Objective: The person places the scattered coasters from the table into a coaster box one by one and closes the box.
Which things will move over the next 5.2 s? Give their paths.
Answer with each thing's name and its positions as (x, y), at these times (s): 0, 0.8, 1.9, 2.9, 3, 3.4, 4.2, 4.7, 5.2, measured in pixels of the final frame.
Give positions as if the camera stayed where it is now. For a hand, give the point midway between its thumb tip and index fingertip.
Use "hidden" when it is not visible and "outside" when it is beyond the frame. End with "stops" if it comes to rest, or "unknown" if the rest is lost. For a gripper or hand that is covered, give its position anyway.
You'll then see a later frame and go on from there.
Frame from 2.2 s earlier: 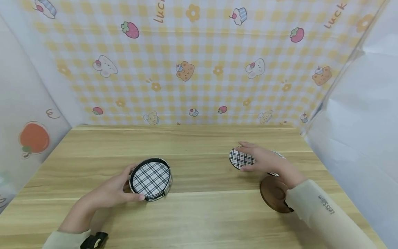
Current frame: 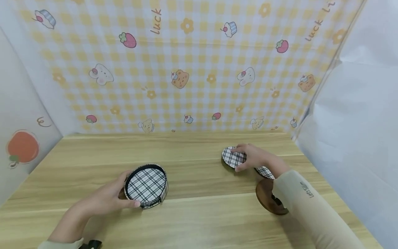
black-and-white plaid round coaster: (234, 157) (214, 157) (171, 170) (145, 182) stops
right hand: (231, 161) (210, 161) (167, 176) (141, 188) (140, 188) (138, 187) (173, 171) (214, 163) (252, 162)

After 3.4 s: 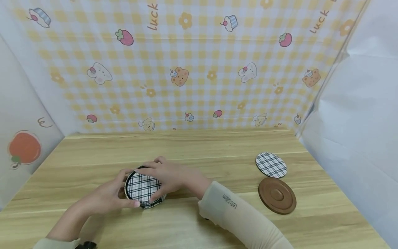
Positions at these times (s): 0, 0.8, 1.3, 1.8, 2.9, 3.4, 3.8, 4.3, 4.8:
black-and-white plaid round coaster: (271, 165) (271, 165) (271, 165) (271, 165) (269, 164) (267, 163) (261, 162) (252, 159) (235, 158)
right hand: (138, 187) (173, 171) (215, 162) (254, 161) (261, 166) (261, 166) (256, 164) (247, 162) (230, 162)

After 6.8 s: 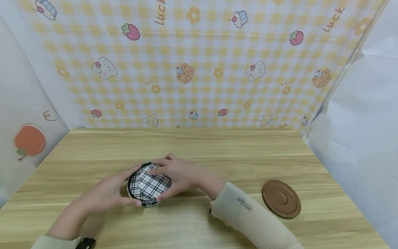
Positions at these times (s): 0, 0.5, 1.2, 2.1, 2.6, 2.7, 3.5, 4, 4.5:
black-and-white plaid round coaster: (155, 181) (147, 184) (146, 183) (150, 181) stops
right hand: (149, 189) (142, 191) (142, 190) (175, 181) (212, 181) (221, 181) (279, 199) (282, 210) (278, 208)

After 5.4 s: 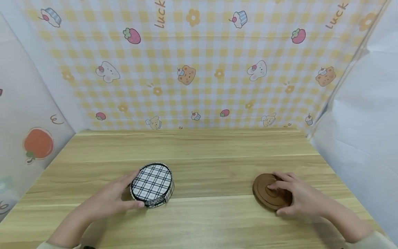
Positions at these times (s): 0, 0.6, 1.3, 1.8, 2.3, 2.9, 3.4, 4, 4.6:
round brown wooden lid: (272, 191) (258, 186) (237, 181) (219, 178) (199, 174) (174, 176) (155, 181) (150, 183) (149, 182)
right hand: (271, 203) (256, 197) (235, 192) (218, 189) (198, 185) (172, 186) (154, 192) (149, 193) (148, 192)

